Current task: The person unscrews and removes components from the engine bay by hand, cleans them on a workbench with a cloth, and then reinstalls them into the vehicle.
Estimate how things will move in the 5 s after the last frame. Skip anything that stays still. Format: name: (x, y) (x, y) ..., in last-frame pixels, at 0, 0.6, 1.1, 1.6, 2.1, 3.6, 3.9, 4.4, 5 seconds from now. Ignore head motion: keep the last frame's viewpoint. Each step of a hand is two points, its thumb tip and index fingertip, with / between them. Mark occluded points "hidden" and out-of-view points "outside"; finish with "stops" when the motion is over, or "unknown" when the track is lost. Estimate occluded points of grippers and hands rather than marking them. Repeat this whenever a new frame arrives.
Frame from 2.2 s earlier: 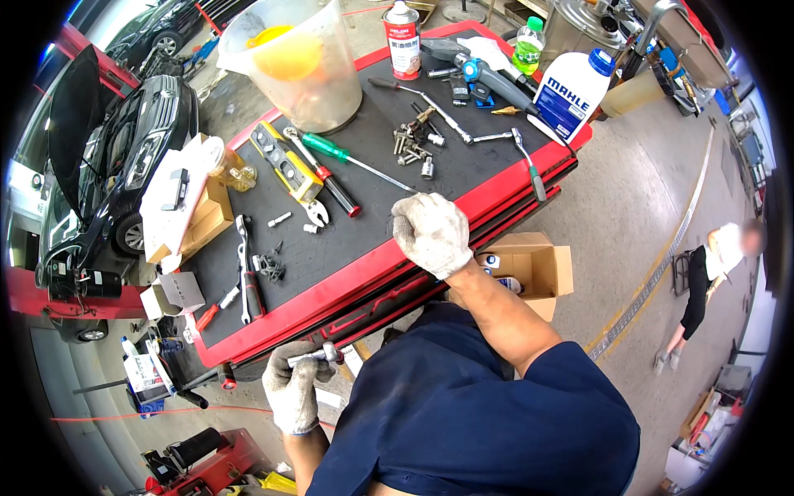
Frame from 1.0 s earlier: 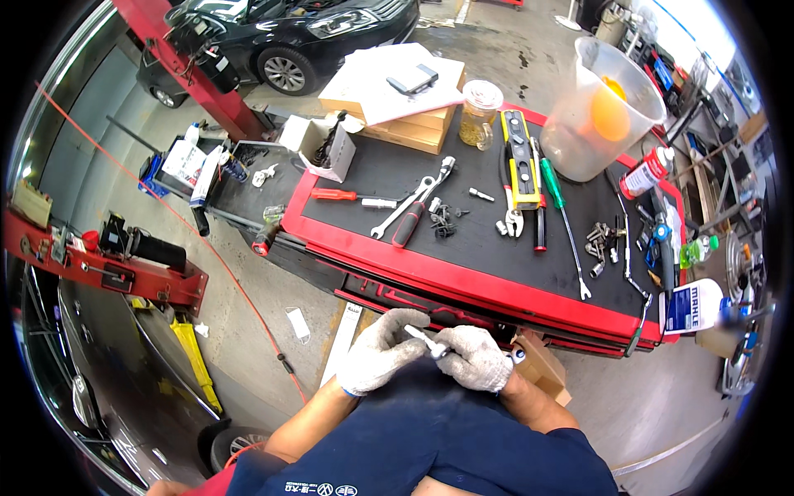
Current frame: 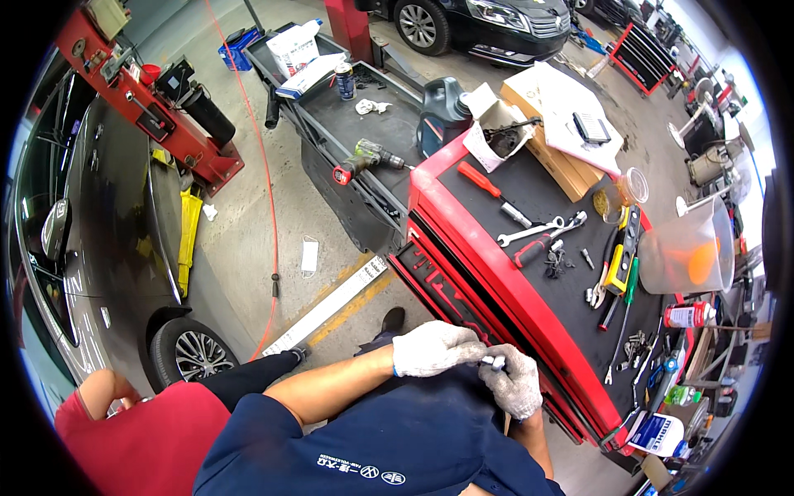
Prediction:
small red-handled ratchet with socket: (495, 362) (494, 364) (526, 387) (478, 411) (438, 461) outside outside outside outside
left hand: (478, 358)/(475, 354) (473, 347)/(469, 350) (514, 379)/(523, 366) (485, 393)/(487, 390) (451, 461)/(451, 449) outside outside outside outside
right hand: (484, 369)/(487, 356) (480, 369)/(487, 357) (507, 389)/(517, 379) (461, 399)/(477, 400) (434, 461)/(443, 462) outside outside outside outside

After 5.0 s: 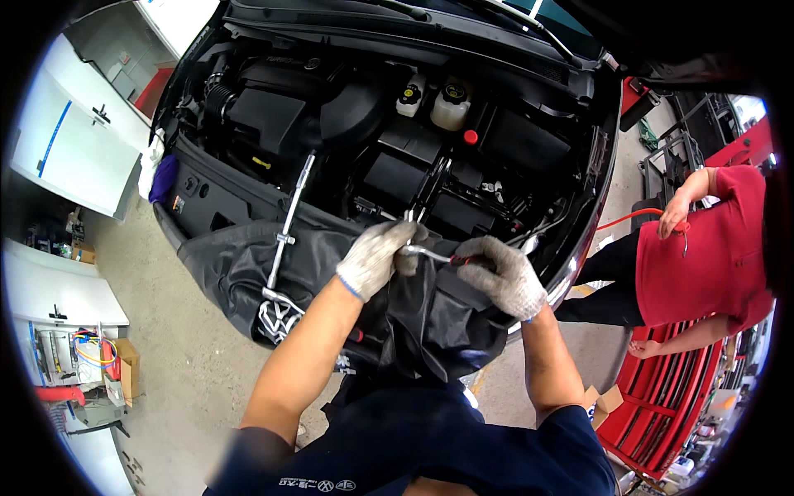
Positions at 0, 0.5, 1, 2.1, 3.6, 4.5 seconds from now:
small red-handled ratchet with socket: (439, 257) (448, 119) (447, 96) (458, 99) (454, 94) (462, 101)
left hand: (413, 223)/(422, 235) (429, 124)/(441, 124) (435, 111)/(444, 101) (450, 109)/(464, 104) (436, 102)/(465, 104) (443, 105)/(470, 106)
right hand: (462, 271)/(462, 253) (454, 120)/(459, 116) (446, 92)/(457, 89) (477, 86)/(477, 93) (464, 83)/(466, 87) (484, 93)/(482, 100)

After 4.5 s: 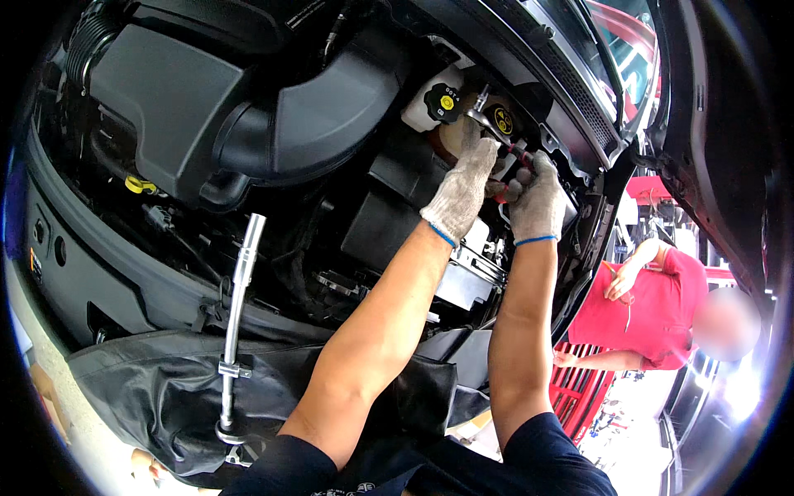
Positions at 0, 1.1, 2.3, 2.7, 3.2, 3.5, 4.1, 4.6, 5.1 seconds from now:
small red-handled ratchet with socket: (502, 139) (509, 130) (504, 144) (449, 102) (409, 60) (462, 90) (390, 38) (466, 98) (466, 95)
left hand: (481, 140)/(503, 144) (505, 179)/(501, 161) (462, 143)/(462, 131) (438, 115)/(413, 103) (458, 124)/(447, 99) (453, 108)/(417, 94) (418, 123)/(432, 92) (459, 140)/(423, 89) (456, 136)/(427, 95)
right hand: (543, 148)/(529, 150) (558, 131)/(542, 134) (548, 130)/(520, 136) (491, 96)/(470, 94) (400, 57)/(424, 57) (499, 79)/(495, 79) (373, 33)/(402, 35) (509, 99)/(501, 96) (500, 87)/(494, 92)

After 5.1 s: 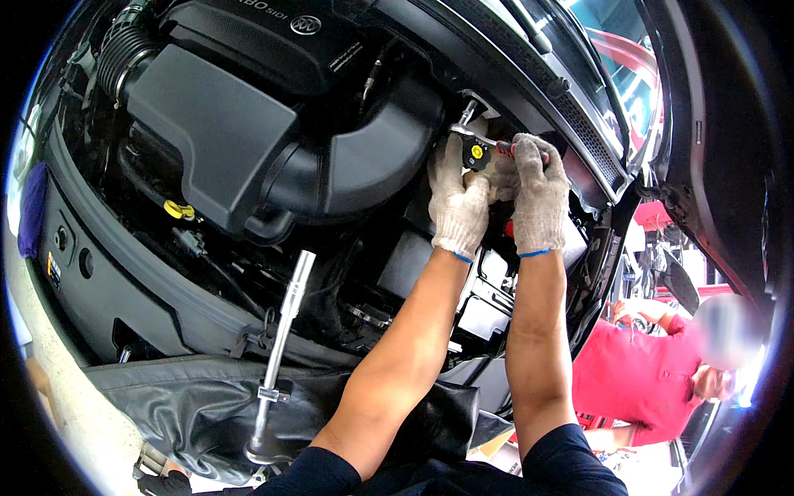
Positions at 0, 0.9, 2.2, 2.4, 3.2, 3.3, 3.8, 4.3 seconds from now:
small red-handled ratchet with socket: (491, 143) (408, 82) (437, 123) (441, 125) (458, 134) (460, 135) (429, 119) (464, 142)
left hand: (481, 180)/(453, 140) (485, 174)/(466, 133) (438, 175)/(445, 159) (461, 180)/(465, 149) (458, 179)/(439, 141) (458, 180)/(435, 137) (437, 192)/(427, 163) (456, 171)/(433, 130)
right hand: (524, 139)/(517, 141) (404, 82)/(415, 66) (379, 101)/(376, 92) (446, 111)/(446, 96) (434, 83)/(454, 96) (503, 132)/(504, 139) (372, 74)/(385, 76) (510, 140)/(512, 142)

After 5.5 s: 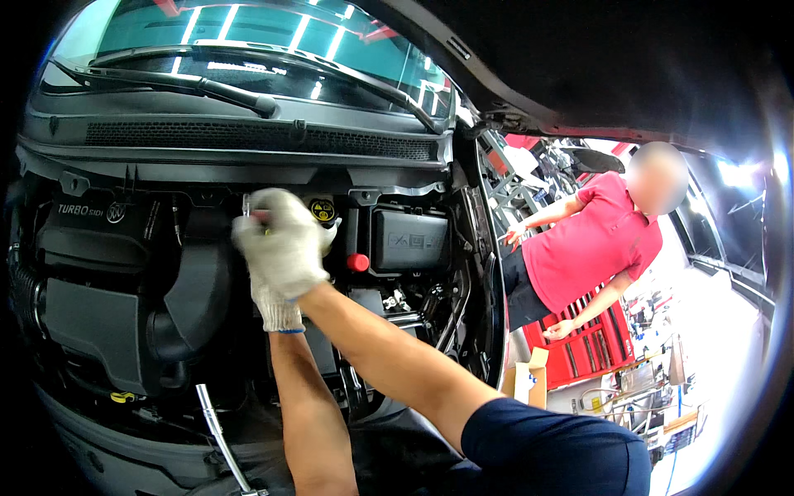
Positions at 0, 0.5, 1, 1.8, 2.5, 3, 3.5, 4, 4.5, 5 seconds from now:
small red-handled ratchet with socket: (257, 216) hidden hidden hidden (265, 213) (275, 287) (506, 455) (554, 455) (536, 450) (562, 400)
large ratchet with red and black grip: hidden hidden hidden hidden outside outside outside outside (551, 465) (568, 410)
long chrome extension bar with socket: (221, 443) (221, 443) (221, 443) (221, 443) (221, 443) (239, 464) (205, 437) outside (552, 411) (558, 365)
left hand: (280, 251)/(259, 234) (270, 270)/(264, 251) (270, 252)/(248, 237) (272, 262)/(238, 239) (358, 365)/(293, 335) outside outside/(232, 493) outside (545, 432)/(544, 446) (553, 381)/(552, 387)
right hand: (246, 222)/(255, 205) (179, 224)/(197, 220) (230, 218)/(240, 225) (251, 227)/(246, 232) (280, 205)/(274, 214) (305, 280)/(299, 289) (531, 463)/(507, 450) (552, 475)/(544, 471) (537, 458)/(527, 448) (564, 407)/(549, 395)

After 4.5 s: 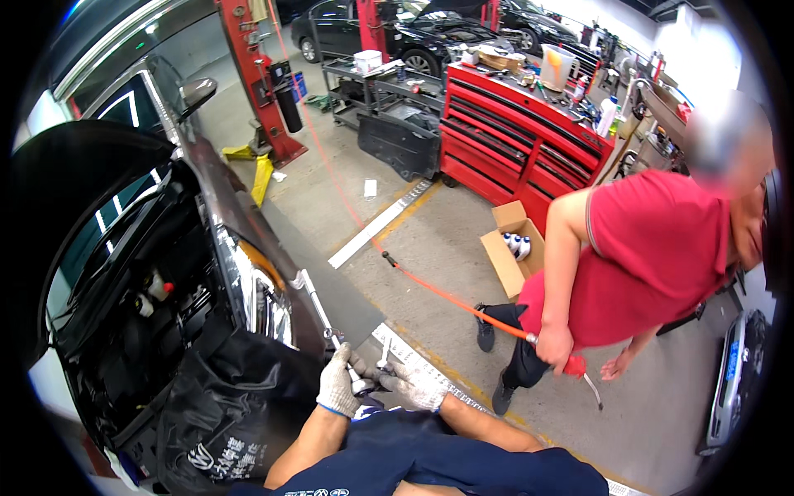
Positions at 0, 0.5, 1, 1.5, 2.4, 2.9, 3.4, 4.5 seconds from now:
small red-handled ratchet with socket: (387, 366) (389, 292) (445, 207) (464, 161) (549, 88) (577, 108) hidden hidden
large ratchet with red and black grip: (370, 389) (382, 307) (432, 217) (452, 161) (546, 93) hidden hidden hidden
long chrome extension bar with socket: (325, 320) (355, 262) (380, 201) (443, 169) (546, 101) hidden hidden hidden
left hand: (347, 346)/(349, 364) (372, 273)/(375, 280) (395, 219)/(399, 225) (440, 188)/(438, 186) (409, 180)/(400, 182) (403, 235)/(400, 248) (415, 257)/(411, 270) (503, 293)/(506, 297)
right hand: (381, 378)/(375, 366) (369, 306)/(373, 292) (430, 206)/(424, 213) (456, 155)/(445, 160) (542, 91)/(545, 97) (575, 112)/(577, 110) (476, 131)/(471, 129) (286, 252)/(285, 257)

